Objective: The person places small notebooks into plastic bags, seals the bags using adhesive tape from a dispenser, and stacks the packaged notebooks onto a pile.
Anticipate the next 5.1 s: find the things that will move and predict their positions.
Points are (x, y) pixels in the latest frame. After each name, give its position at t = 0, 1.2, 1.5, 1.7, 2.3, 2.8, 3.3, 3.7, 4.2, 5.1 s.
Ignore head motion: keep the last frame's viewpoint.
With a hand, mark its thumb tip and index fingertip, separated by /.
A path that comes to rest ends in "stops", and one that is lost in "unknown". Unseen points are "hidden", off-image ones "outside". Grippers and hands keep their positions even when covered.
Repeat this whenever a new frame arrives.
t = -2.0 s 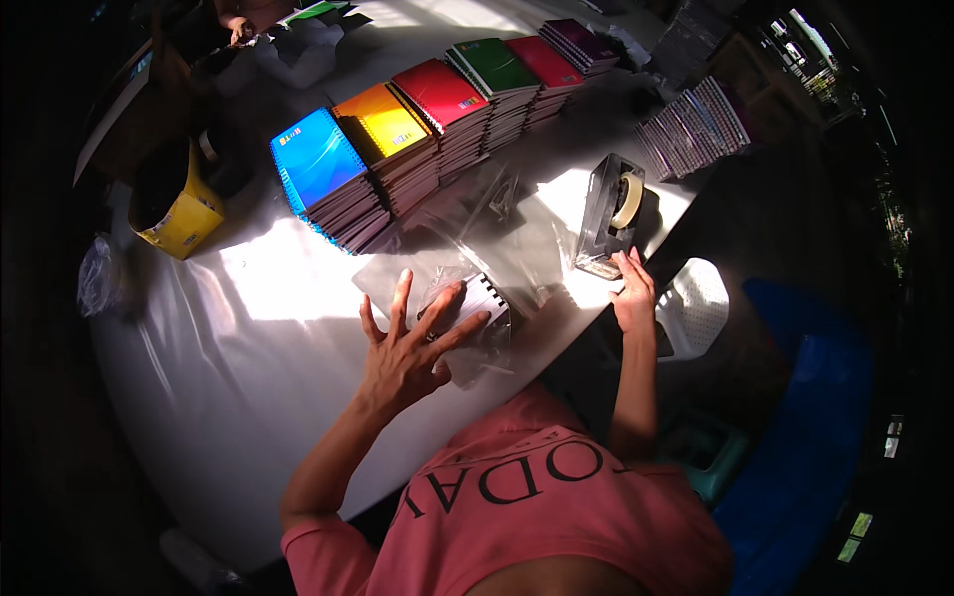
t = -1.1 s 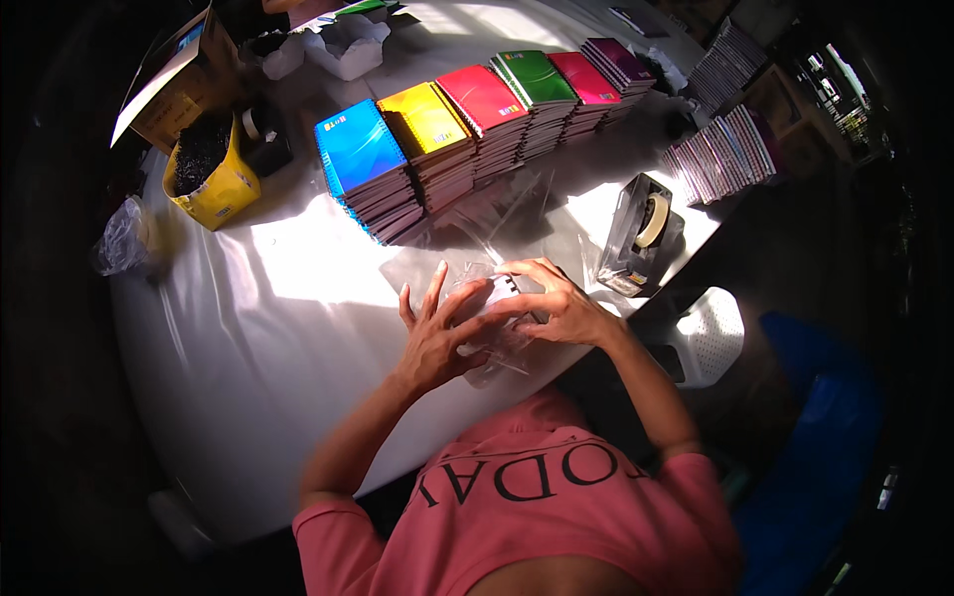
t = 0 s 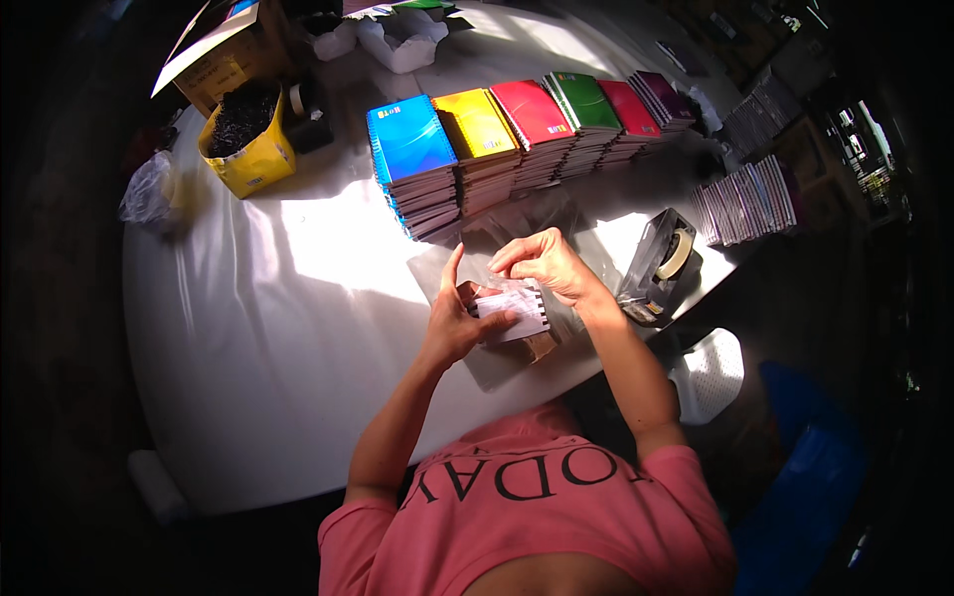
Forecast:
bagged pack of notebooks with purple cover: (508, 313) (509, 317) (509, 318) (511, 319) (512, 319) (513, 317) (513, 316) (513, 316) (516, 322) (796, 263)
left hand: (516, 319)/(458, 252) (507, 296)/(498, 295) (498, 302)/(497, 295) (502, 318)/(504, 288) (500, 344)/(517, 325) (504, 345)/(521, 326) (503, 347)/(525, 330) (507, 350)/(507, 324) (504, 360)/(514, 311) (554, 336)/(533, 253)
right hand: (511, 267)/(500, 259) (516, 307)/(514, 291) (516, 307)/(518, 293) (524, 309)/(524, 299) (661, 291)/(669, 283) (673, 299)/(660, 301) (679, 330)/(680, 331) (534, 333)/(520, 355) (514, 346)/(514, 358) (822, 288)/(814, 240)

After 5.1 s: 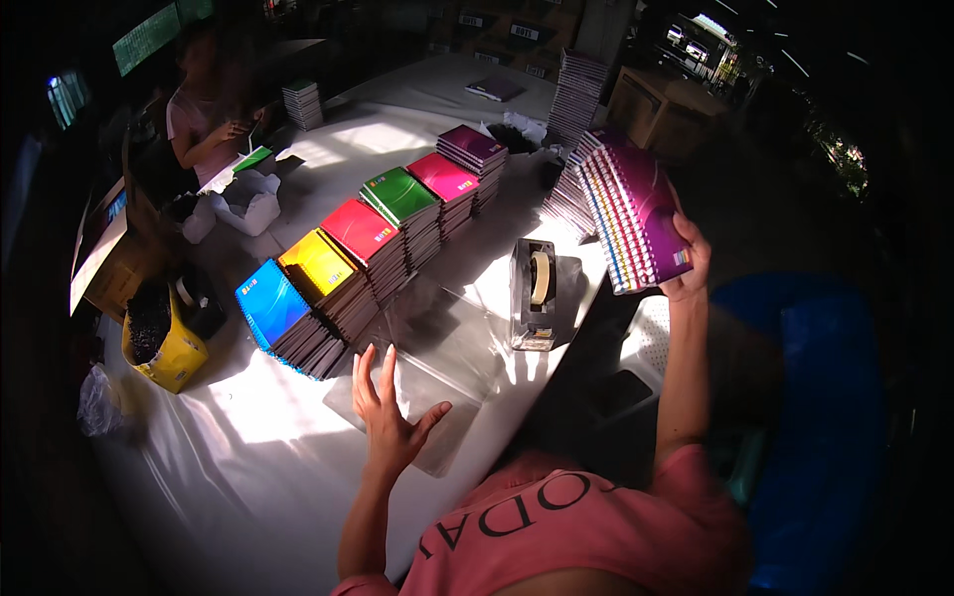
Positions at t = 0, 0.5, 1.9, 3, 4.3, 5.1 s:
bagged pack of notebooks with purple cover: (638, 216) (626, 145) (590, 196) (564, 206) (604, 130) (571, 91)
pile of packaged notebooks: (572, 194) (572, 194) (572, 223) (549, 229) (589, 157) (558, 119)
left hand: (454, 408)/(397, 353) (500, 297)/(453, 256) (556, 194)/(533, 189) (537, 223)/(526, 225) (582, 116)/(570, 117) (553, 96)/(533, 100)
right hand: (675, 219)/(647, 183) (643, 135)/(631, 116) (578, 270)/(597, 243) (569, 255)/(580, 241) (569, 199)/(576, 175) (549, 174)/(559, 149)

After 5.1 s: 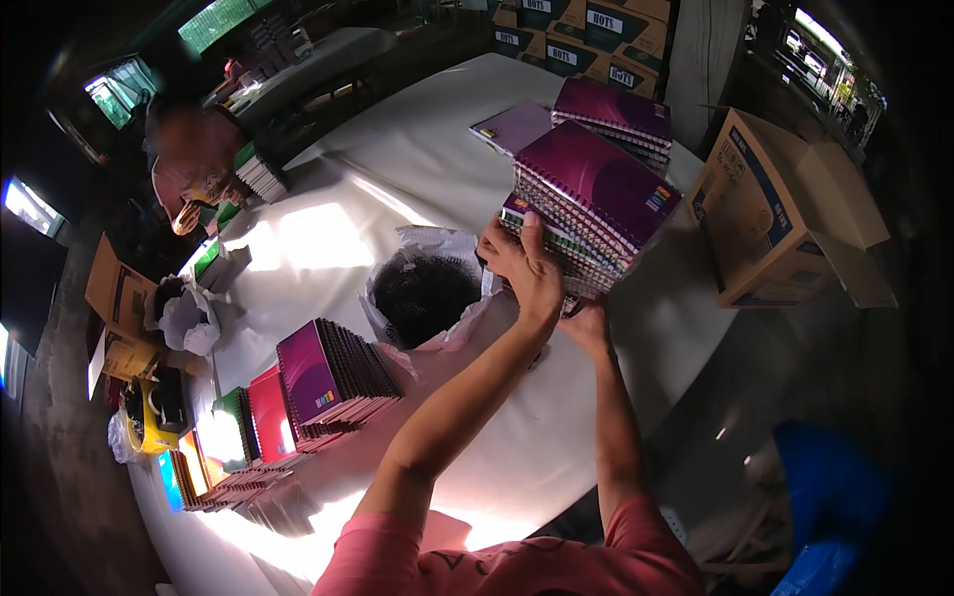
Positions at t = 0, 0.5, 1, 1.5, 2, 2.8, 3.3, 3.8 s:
bagged pack of notebooks with purple cover: (596, 185) (582, 170) (574, 169) (574, 169) (574, 169) (574, 169) hidden hidden
pile of packaged notebooks: (581, 223) (586, 217) (578, 220) (577, 219) (568, 215) (543, 243) stops
blue and black stapler: (553, 325) (553, 325) (553, 325) (488, 245) (447, 171) (336, 506) hidden hidden
left hand: (530, 217)/(501, 212) (524, 184)/(523, 184) (481, 236)/(490, 206) (487, 277)/(495, 260) (443, 183)/(455, 170) (315, 537)/(297, 522) (215, 537)/(205, 529) (189, 522)/(190, 510)
right hand: (550, 318)/(584, 268) (604, 242)/(671, 184) (548, 330)/(632, 296) (534, 303)/(588, 273) (533, 305)/(589, 278) (466, 418)/(505, 372) (252, 528)/(240, 513) (198, 489)/(181, 481)

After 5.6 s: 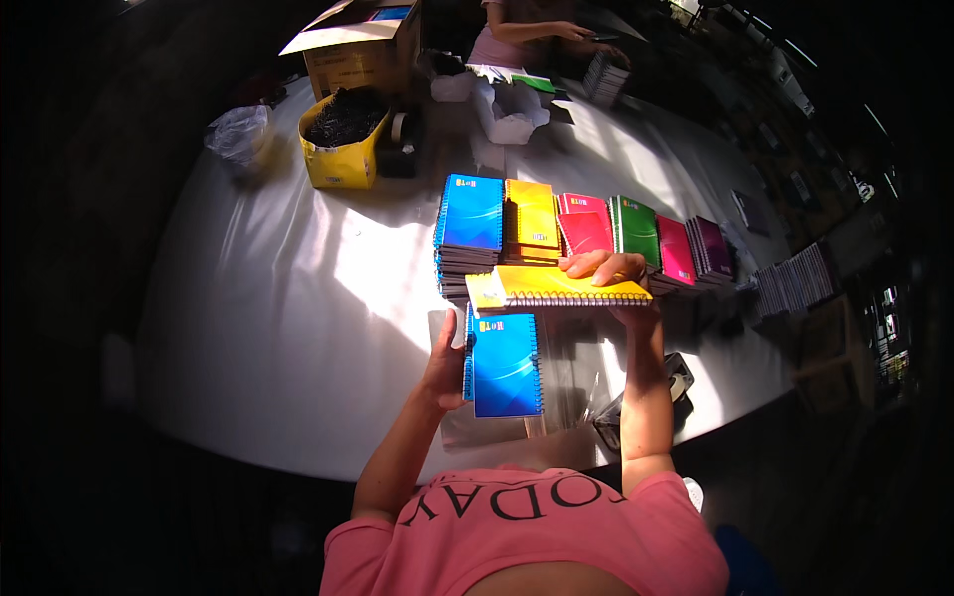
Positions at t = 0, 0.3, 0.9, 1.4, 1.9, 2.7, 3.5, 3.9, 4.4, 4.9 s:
bunch of assorted colored spiral notebooks: (504, 362) (517, 383) (533, 334) (527, 339) (536, 340) (553, 339) (558, 374) (557, 352) (558, 348) (557, 374)
left hand: (449, 315)/(505, 325) (487, 398)/(517, 371) (521, 349)/(530, 332) (514, 362)/(530, 336) (519, 365)/(526, 335) (527, 349)/(540, 330) (530, 379)/(553, 371) (530, 357)/(549, 348) (533, 355)/(550, 344) (508, 348)/(544, 345)
right hand: (588, 305)/(578, 284) (597, 280)/(587, 223) (667, 237)/(667, 212) (540, 405)/(520, 351) (624, 341)/(637, 267) (701, 253)/(703, 241) (656, 289)/(663, 224) (643, 282)/(642, 232) (732, 268)/(736, 253) (618, 399)/(611, 383)

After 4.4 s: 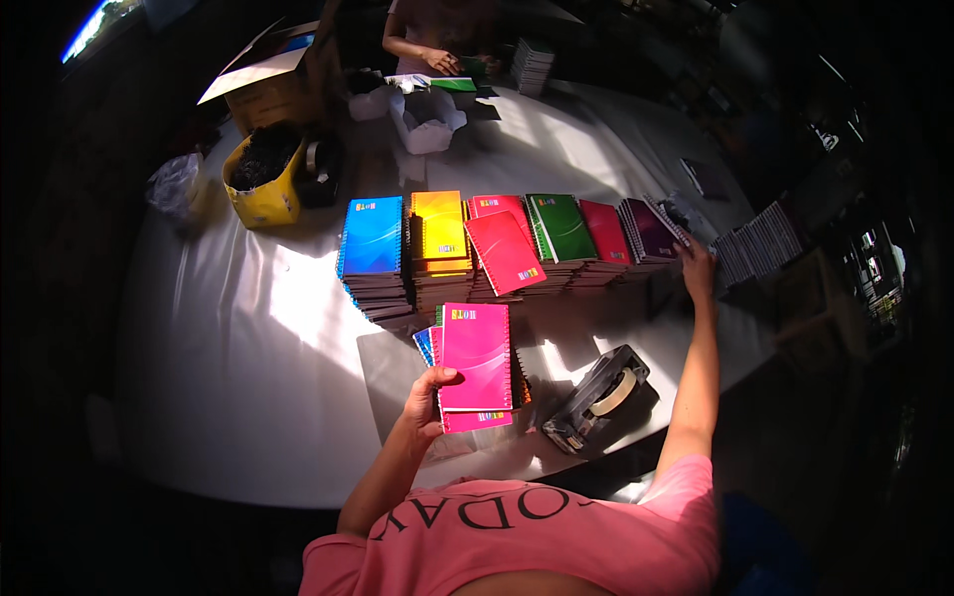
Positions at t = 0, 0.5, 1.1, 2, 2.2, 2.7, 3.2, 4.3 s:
bunch of assorted colored spiral notebooks: (475, 362) (463, 392) (444, 433) (444, 408) (443, 412) (444, 416) (436, 418) (640, 405)
left hand: (451, 372)/(474, 357) (421, 369)/(465, 360) (406, 433)/(454, 415) (454, 446)/(392, 380) (466, 443)/(404, 384) (459, 441)/(410, 392) (458, 445)/(403, 394) (533, 399)/(525, 366)
right hand: (679, 243)/(681, 227) (527, 417)/(510, 403) (521, 416)/(468, 419) (454, 442)/(454, 386) (445, 439)/(452, 382) (442, 437)/(453, 390) (437, 443)/(442, 393) (602, 434)/(641, 394)

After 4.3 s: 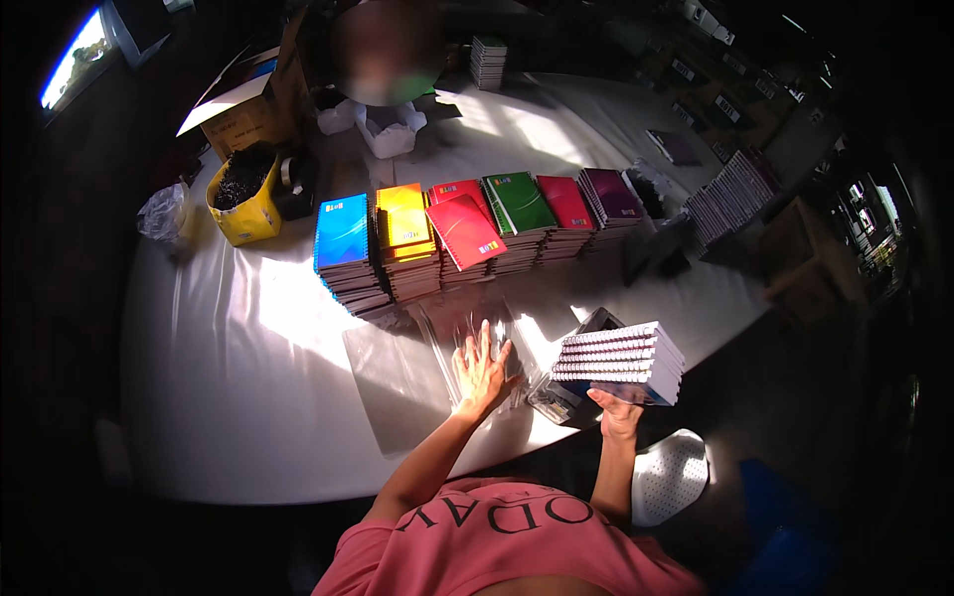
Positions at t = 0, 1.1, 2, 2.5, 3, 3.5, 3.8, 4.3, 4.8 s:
bunch of assorted colored spiral notebooks: (622, 364) (469, 357) (434, 332) (383, 383) (373, 382) (368, 373) (366, 384) (375, 383) (377, 374)
clear plastic bag: (470, 346) (378, 392) (352, 418) (341, 414) (361, 405) (365, 397) (375, 401) (395, 396) (389, 395)
left hand: (520, 375)/(508, 343) (343, 391)/(337, 370) (350, 427)/(338, 383) (344, 437)/(327, 381) (367, 425)/(338, 359) (384, 411)/(334, 347) (371, 412)/(364, 374) (380, 409)/(373, 370) (391, 390)/(406, 365)
right hand: (586, 396)/(622, 353) (470, 383)/(466, 365) (434, 348)/(431, 336) (376, 399)/(381, 381) (374, 398)/(381, 377) (373, 377)/(403, 334) (374, 379)/(399, 335) (426, 385)/(453, 351) (396, 427)/(400, 416)

